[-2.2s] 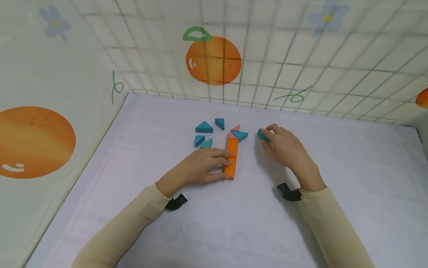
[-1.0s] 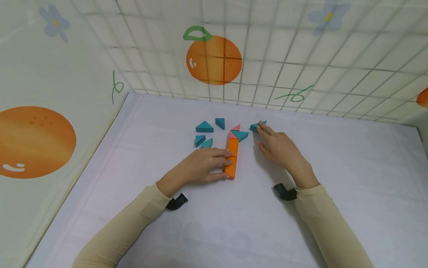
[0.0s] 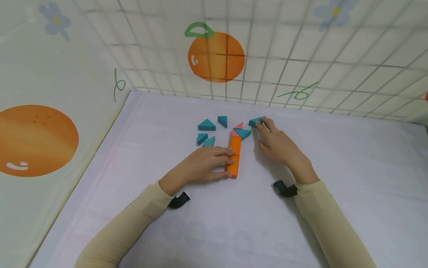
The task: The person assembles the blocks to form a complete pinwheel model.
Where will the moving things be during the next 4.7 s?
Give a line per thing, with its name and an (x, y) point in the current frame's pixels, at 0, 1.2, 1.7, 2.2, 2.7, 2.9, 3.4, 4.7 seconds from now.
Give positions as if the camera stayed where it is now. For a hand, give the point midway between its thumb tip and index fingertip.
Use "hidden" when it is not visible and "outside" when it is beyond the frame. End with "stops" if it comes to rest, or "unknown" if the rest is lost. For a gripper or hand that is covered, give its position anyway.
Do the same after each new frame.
large teal triangle block: (256, 121) (245, 118) (242, 119) (240, 119) (239, 120) stops
right hand: (257, 131) (242, 123) (239, 126) (237, 128) (235, 129) stops

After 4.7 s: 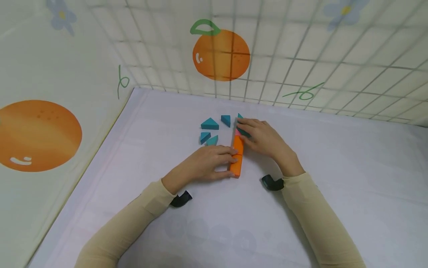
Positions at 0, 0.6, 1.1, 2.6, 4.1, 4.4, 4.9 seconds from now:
left hand: (233, 169) (228, 143) (225, 125) (225, 125) (229, 127) stops
right hand: (237, 131) (238, 133) (238, 155) (231, 162) stops

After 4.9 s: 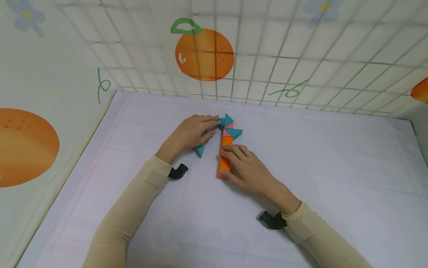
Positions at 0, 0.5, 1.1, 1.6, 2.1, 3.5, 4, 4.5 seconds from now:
large teal triangle block: hidden hidden hidden hidden (198, 126) (205, 126) stops
left hand: (216, 128) (217, 129) (217, 129) (215, 126) (195, 120) (204, 127) stops

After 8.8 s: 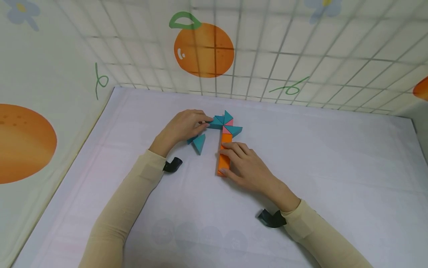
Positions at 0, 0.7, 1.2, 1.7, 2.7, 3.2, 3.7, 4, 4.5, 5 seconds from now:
small teal triangle block: (191, 140) (192, 138) (193, 136) (192, 136) (208, 132) (210, 132) (213, 131) stops
large teal triangle block: (199, 144) (199, 144) (194, 154) (191, 159) stops
left hand: (209, 124) (205, 129) (194, 153) (191, 153) (204, 139) (205, 140) (208, 141) stops

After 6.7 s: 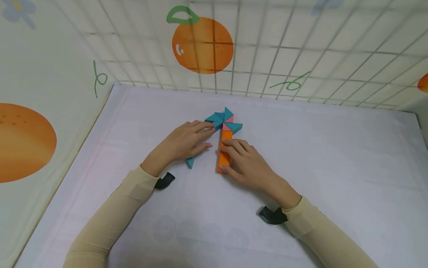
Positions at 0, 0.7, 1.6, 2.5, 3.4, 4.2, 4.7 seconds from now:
large teal triangle block: (190, 162) (190, 162) (190, 162) (194, 149) (202, 141) (211, 140) (212, 138)

